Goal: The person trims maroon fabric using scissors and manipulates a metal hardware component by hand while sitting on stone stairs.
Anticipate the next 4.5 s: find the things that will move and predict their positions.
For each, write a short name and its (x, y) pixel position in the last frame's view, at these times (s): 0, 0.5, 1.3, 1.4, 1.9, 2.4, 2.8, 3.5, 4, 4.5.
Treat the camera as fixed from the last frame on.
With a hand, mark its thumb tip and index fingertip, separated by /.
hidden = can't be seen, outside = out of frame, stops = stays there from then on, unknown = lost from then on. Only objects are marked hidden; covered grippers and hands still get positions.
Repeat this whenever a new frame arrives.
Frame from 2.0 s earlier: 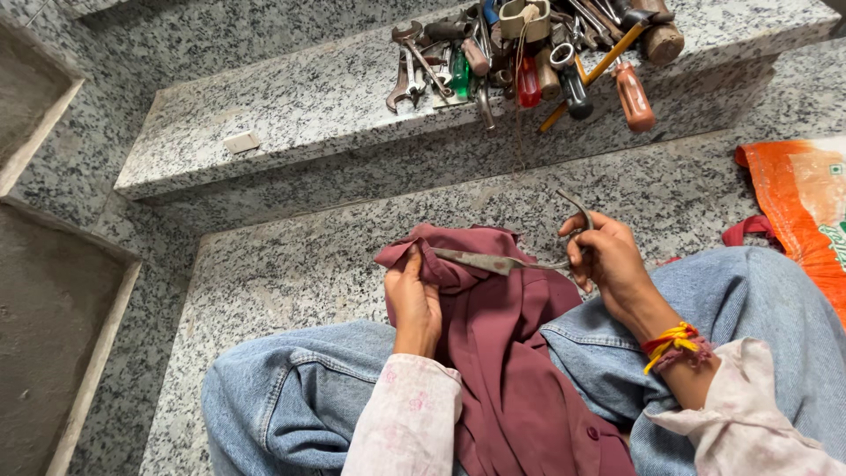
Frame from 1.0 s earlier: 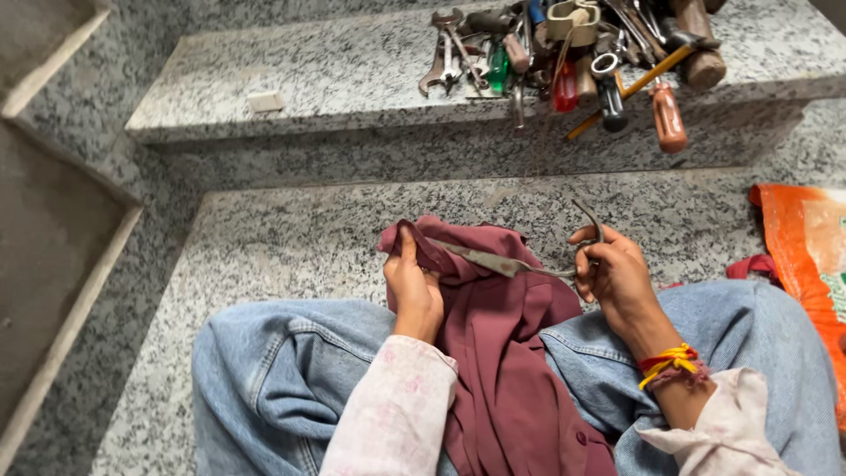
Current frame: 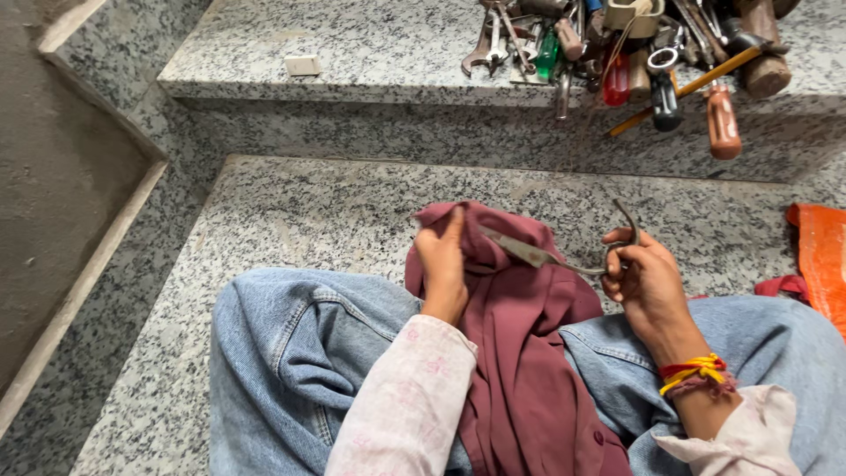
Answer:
metal scissor half with curved handle: (538, 255) (539, 250) (546, 272) (545, 272) (543, 257) (511, 261) (542, 261) (503, 227) (559, 229) (596, 263)
left hand: (459, 211)/(460, 214) (516, 232)/(519, 242) (444, 204)/(454, 202) (452, 205)/(461, 205) (529, 247)/(526, 250) (454, 214)/(452, 219) (533, 246)/(527, 261) (522, 237)/(528, 239) (552, 256)/(548, 274) (576, 288)/(564, 293)
right hand: (622, 248)/(609, 239) (606, 254)/(592, 247) (604, 274)/(588, 266) (602, 274)/(587, 267) (601, 253)/(597, 243) (592, 258)/(576, 246) (597, 253)/(579, 243) (593, 253)/(574, 242) (616, 252)/(621, 211) (618, 256)/(618, 247)

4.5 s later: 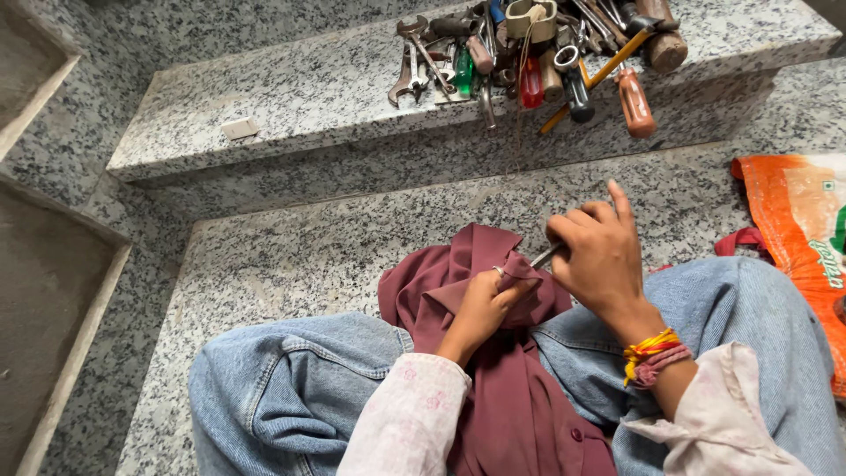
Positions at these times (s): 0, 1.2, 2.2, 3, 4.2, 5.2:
metal scissor half with curved handle: (543, 257) (539, 238) (545, 217) (537, 239) (531, 237) (500, 277)
left hand: (534, 283)/(525, 290) (423, 238)/(447, 235) (422, 236)/(452, 224) (437, 237)/(471, 248) (428, 235)/(443, 240) (448, 243)/(460, 238)
right hand: (558, 246)/(555, 238) (557, 249)/(548, 260) (560, 233)/(567, 254) (558, 252)/(564, 255) (551, 251)/(557, 248) (519, 291)/(514, 263)

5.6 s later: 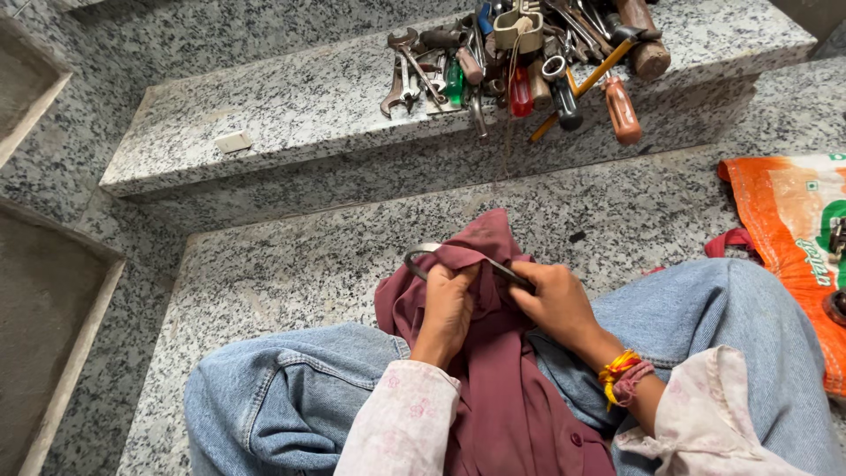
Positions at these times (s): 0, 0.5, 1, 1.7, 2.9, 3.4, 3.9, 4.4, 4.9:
metal scissor half with curved handle: (505, 271) (535, 238) (519, 279) (506, 260) (524, 274) (506, 271) (517, 259) (508, 239) (487, 262)
left hand: (474, 264)/(475, 261) (385, 252)/(391, 241) (484, 265)/(477, 256) (393, 239)/(409, 237) (494, 266)/(489, 254) (462, 249)/(460, 252) (401, 250)/(422, 245) (454, 257)/(464, 243) (460, 249)/(489, 249)
right hand: (514, 287)/(512, 278) (546, 266)/(535, 260) (529, 288)/(519, 272) (520, 294)/(509, 289) (539, 291)/(521, 280) (535, 294)/(511, 282) (537, 286)/(519, 287) (526, 270)/(508, 268) (500, 282)/(494, 296)

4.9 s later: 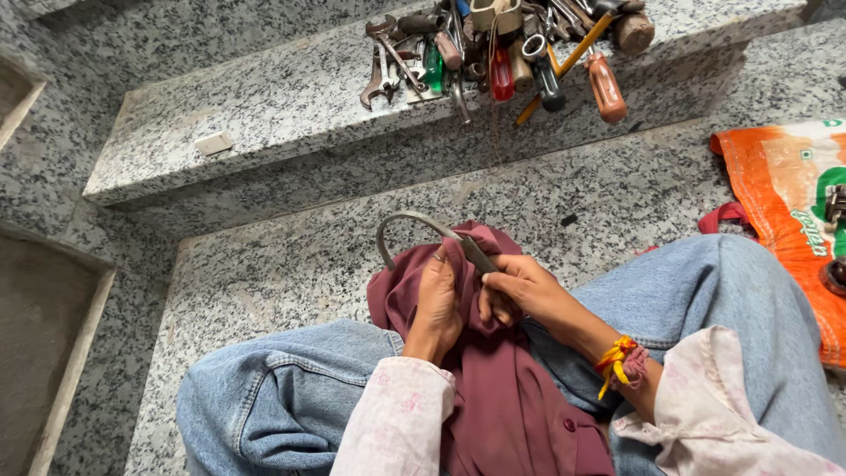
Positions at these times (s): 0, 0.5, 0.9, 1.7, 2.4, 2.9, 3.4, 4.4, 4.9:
metal scissor half with curved handle: (473, 254) (485, 252) (522, 237) (505, 258) (464, 256) (504, 241) (464, 244) (503, 211) (468, 242)
left hand: (445, 242)/(475, 240) (473, 249)/(486, 251) (515, 266)/(524, 275) (402, 246)/(420, 249) (429, 246)/(449, 249) (358, 255)/(370, 242) (433, 242)/(448, 227) (404, 253)/(411, 239) (414, 248)/(438, 236)
right hand: (487, 273)/(483, 288) (537, 227)/(519, 215) (526, 233)/(516, 235) (572, 213)/(564, 215) (523, 249)/(519, 249) (587, 230)/(582, 226) (531, 247)/(529, 243) (579, 227)/(578, 223) (541, 250)/(536, 246)

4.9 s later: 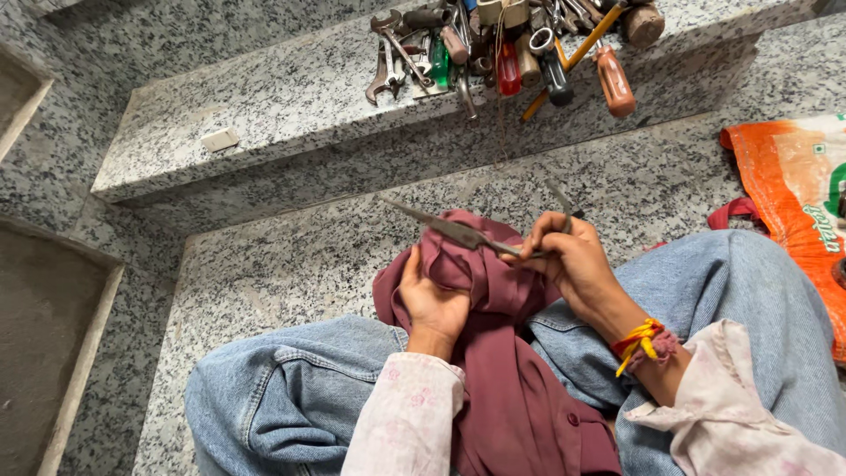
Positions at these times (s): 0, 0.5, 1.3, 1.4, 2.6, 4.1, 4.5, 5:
metal scissor half with curved handle: (468, 237) (455, 244) (439, 243) (473, 249) (480, 251) (455, 239) (467, 209) (523, 248)
left hand: (414, 243)/(439, 231) (464, 247)/(481, 246) (437, 249)/(450, 249) (421, 247)/(434, 245) (401, 246)/(413, 242) (477, 255)/(485, 258) (453, 251)/(470, 257) (495, 268)/(504, 267)
right hand: (542, 244)/(537, 241) (528, 249)/(524, 250) (535, 247)/(531, 248) (536, 246)/(533, 246) (553, 244)/(549, 242) (525, 253)/(515, 238) (541, 225)/(549, 171) (520, 257)/(519, 246)

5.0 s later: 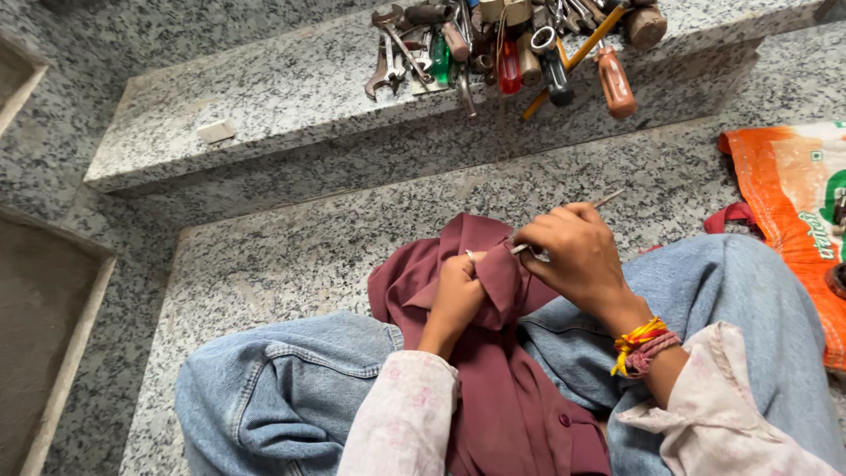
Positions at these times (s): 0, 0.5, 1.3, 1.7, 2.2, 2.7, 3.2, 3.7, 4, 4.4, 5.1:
metal scissor half with curved handle: (526, 247) (525, 229) (499, 253) (512, 266) (508, 244) (560, 209) (480, 249) (443, 227) (514, 236) (550, 244) (394, 250)
left hand: (497, 266)/(506, 266) (424, 245)/(441, 235) (455, 256)/(455, 250) (458, 260)/(458, 259) (433, 247)/(440, 237) (483, 265)/(485, 250) (471, 244)/(486, 241) (449, 238)/(459, 251) (513, 261)/(527, 272) (496, 257)/(513, 269) (364, 213)/(382, 190)
right hand: (522, 256)/(522, 245) (526, 249)/(527, 236) (506, 267)/(500, 249) (498, 273)/(500, 258) (512, 253)/(514, 247) (561, 210)/(541, 214) (491, 267)/(498, 274) (569, 227)/(551, 199) (526, 249)/(507, 239) (610, 208)/(599, 198) (485, 315)/(458, 278)

